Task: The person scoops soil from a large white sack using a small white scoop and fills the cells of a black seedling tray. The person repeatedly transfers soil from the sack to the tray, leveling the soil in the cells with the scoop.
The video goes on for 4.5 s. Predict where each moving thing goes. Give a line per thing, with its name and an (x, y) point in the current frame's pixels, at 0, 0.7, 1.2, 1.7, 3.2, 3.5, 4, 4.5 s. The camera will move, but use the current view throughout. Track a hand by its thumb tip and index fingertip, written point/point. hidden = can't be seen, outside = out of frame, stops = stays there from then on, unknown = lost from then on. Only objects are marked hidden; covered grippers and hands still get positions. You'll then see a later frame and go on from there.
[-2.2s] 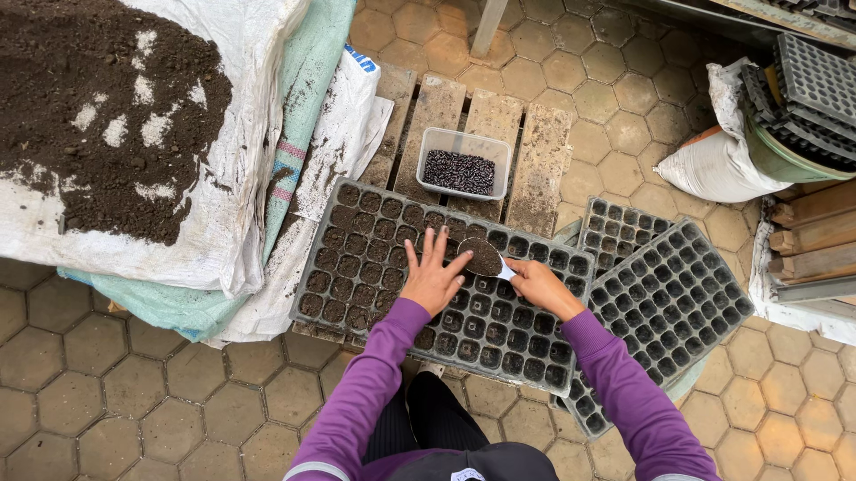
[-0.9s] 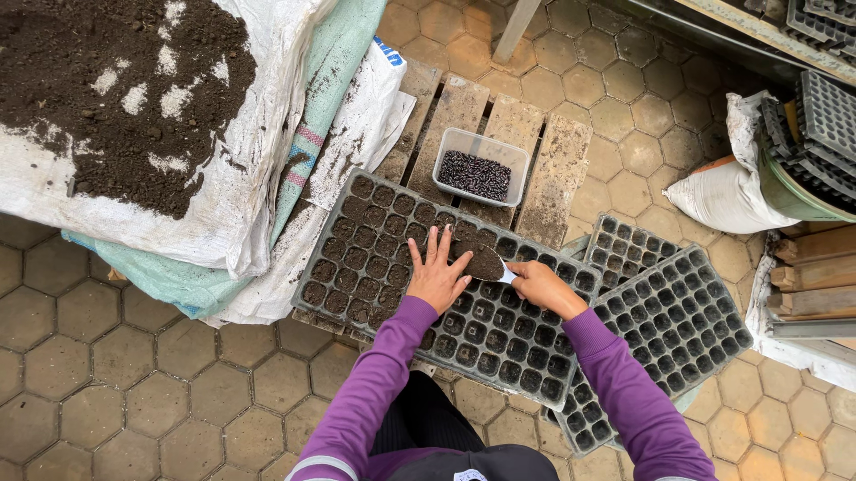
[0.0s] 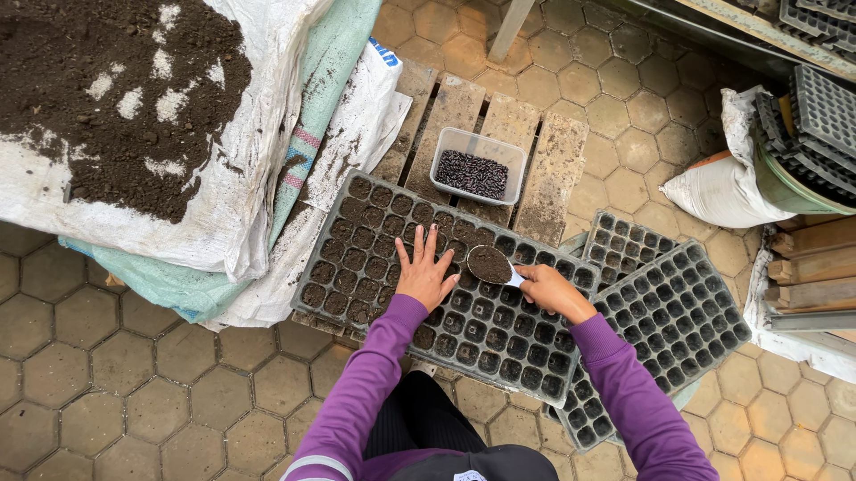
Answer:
left hand: (457, 275)/(449, 249) (463, 278)/(463, 253) (455, 276)/(457, 254) (458, 280)/(456, 253) (492, 298)/(493, 266) (483, 287)/(481, 257) (476, 281)/(471, 249) (476, 270)/(462, 231)
right hand: (527, 285)/(507, 267) (518, 283)/(501, 267) (516, 283)/(500, 267) (535, 283)/(515, 265) (529, 279)/(517, 269) (531, 277)/(521, 269) (534, 275)/(529, 269) (534, 274)/(528, 268)

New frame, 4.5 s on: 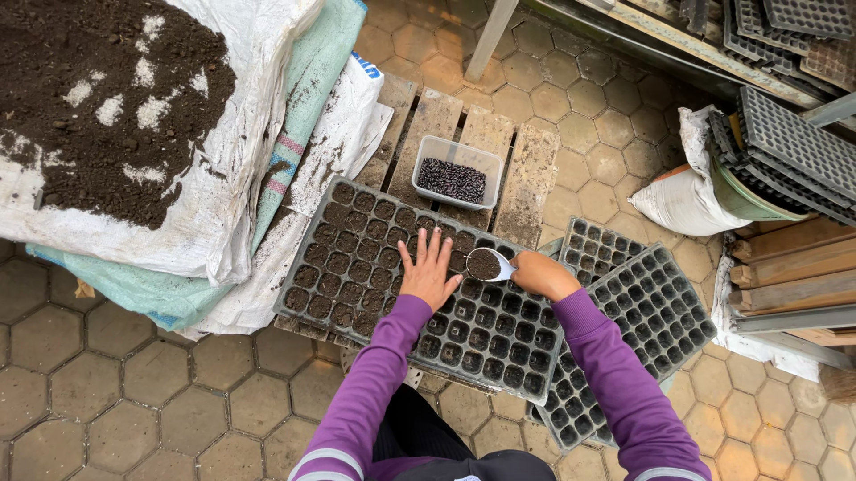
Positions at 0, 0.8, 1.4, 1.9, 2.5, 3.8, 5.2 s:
small white plastic scoop: (495, 266) (485, 264) (499, 265) (471, 267) (449, 272) (444, 271) (434, 263)
left hand: (462, 274)/(447, 236) (468, 289)/(468, 253) (455, 285)/(450, 255) (419, 289)/(415, 263) (438, 301)/(433, 261) (427, 304)/(428, 273) (423, 299)/(417, 262)
right hand: (518, 277)/(512, 271) (507, 272)/(503, 271) (522, 274)/(515, 271) (496, 278)/(484, 263) (471, 280)/(471, 278) (467, 281)/(468, 275) (465, 289)/(454, 258)

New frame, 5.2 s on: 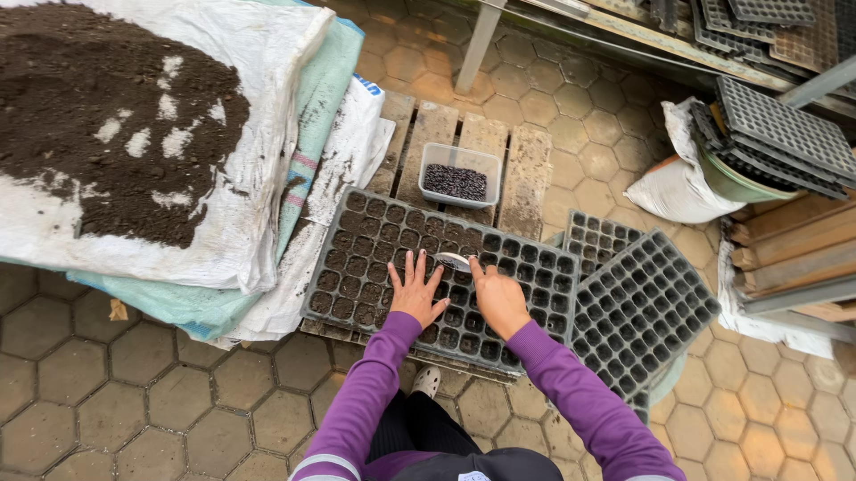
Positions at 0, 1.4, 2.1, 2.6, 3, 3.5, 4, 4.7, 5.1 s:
small white plastic scoop: (456, 262) (192, 118) (215, 184) (212, 225) (189, 164) (193, 198) (182, 184) (264, 199) (406, 266)
left hand: (448, 300)/(438, 265) (146, 219)/(93, 216) (199, 215)/(168, 210) (190, 214)/(172, 197) (156, 204)/(126, 198) (175, 198)/(156, 185) (143, 187)/(130, 169) (246, 206)/(222, 177) (390, 278)/(377, 243)
right hand: (488, 285)/(475, 256) (219, 133)/(212, 108) (239, 209)/(236, 179) (208, 234)/(207, 228) (222, 190)/(213, 163) (208, 216)/(199, 198) (208, 203)/(205, 185) (286, 226)/(273, 205) (426, 292)/(412, 269)

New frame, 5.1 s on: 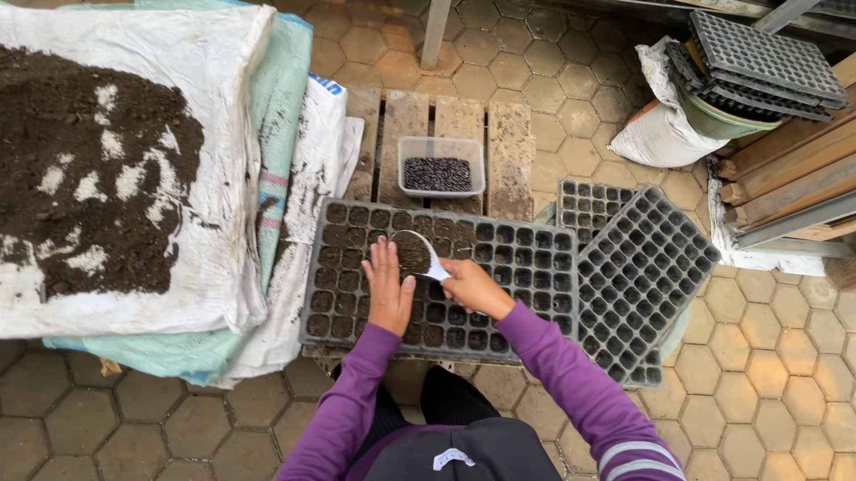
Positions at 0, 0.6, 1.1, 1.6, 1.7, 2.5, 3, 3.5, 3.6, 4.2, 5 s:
small white plastic scoop: (421, 259) (492, 287) (498, 281) (499, 279) (498, 279) (506, 276) (508, 271) (502, 277) (500, 281) (494, 282) (472, 281)
left hand: (409, 275)/(390, 242) (469, 316)/(461, 285) (486, 298)/(477, 267) (483, 293)/(477, 265) (482, 293)/(474, 263) (482, 295)/(474, 266) (479, 290)/(466, 258) (467, 286)/(462, 257) (467, 294)/(466, 267) (484, 305)/(477, 278) (468, 304)/(461, 280)
right hand: (446, 283)/(428, 261) (518, 307)/(500, 290) (520, 299)/(505, 282) (522, 296)/(506, 281) (523, 295)/(507, 281) (531, 294)/(515, 278) (534, 287)/(519, 273) (529, 288)/(512, 277) (526, 290)/(510, 282) (520, 288)/(506, 283) (497, 285)/(489, 287)

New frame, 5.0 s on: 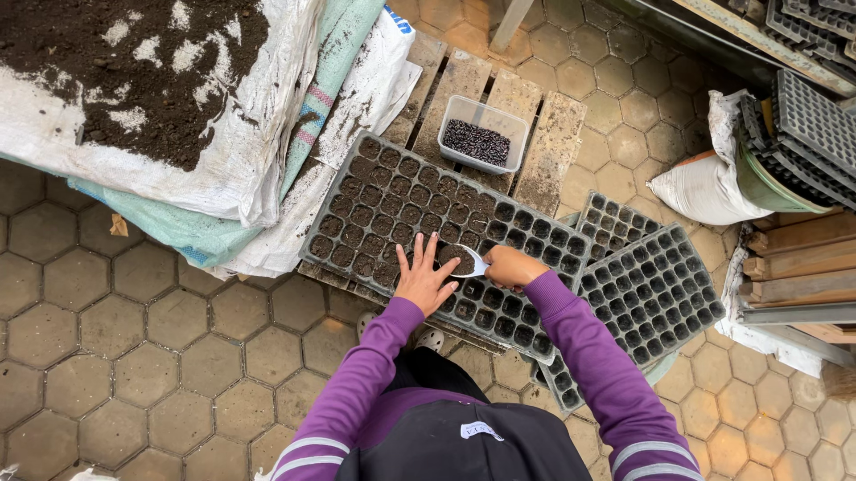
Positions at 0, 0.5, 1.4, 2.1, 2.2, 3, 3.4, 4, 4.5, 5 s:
small white plastic scoop: (467, 263) (468, 262) (470, 262) (469, 256) (469, 255) (466, 253) (470, 249) (463, 251) (456, 243) (346, 137)
left hand: (455, 284)/(457, 259) (456, 283)/(455, 256) (447, 284)/(448, 259) (448, 275)/(448, 242) (451, 279)/(453, 247) (450, 279)/(456, 246) (435, 273)/(435, 248) (441, 281)/(444, 249) (439, 263)/(431, 223) (319, 149)/(287, 108)
right hand: (489, 273)/(481, 274) (491, 271)/(483, 273) (496, 270)/(487, 269) (494, 266)/(495, 266) (491, 266)/(493, 264) (491, 265)/(492, 264) (497, 264)/(497, 262) (491, 269)/(486, 244) (462, 267)/(453, 250) (361, 167)/(351, 141)

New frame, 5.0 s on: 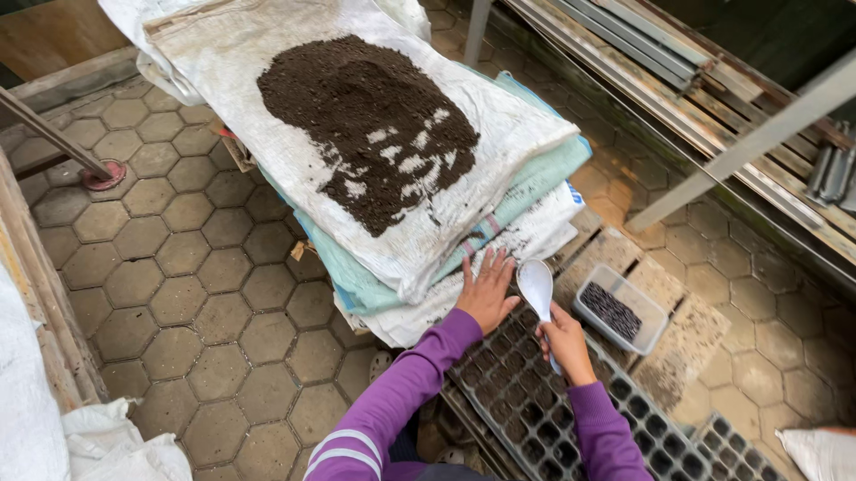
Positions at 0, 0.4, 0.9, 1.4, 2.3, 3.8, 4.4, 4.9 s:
small white plastic scoop: (539, 297) (431, 253) (390, 238) (394, 216) (409, 211) (547, 434) (555, 435) (556, 430)
left hand: (519, 299)/(509, 261) (397, 256)/(376, 235) (375, 243)/(362, 224) (379, 193)/(373, 171) (397, 203)/(391, 180) (518, 445)/(531, 414) (521, 431)/(529, 400) (522, 433)/(530, 402)
right hand: (543, 325)/(540, 301) (447, 267)/(448, 254) (401, 240)/(402, 246) (403, 223)/(402, 223) (414, 221)/(417, 217) (561, 463)/(558, 446) (570, 464)/(569, 451) (567, 457)/(567, 445)

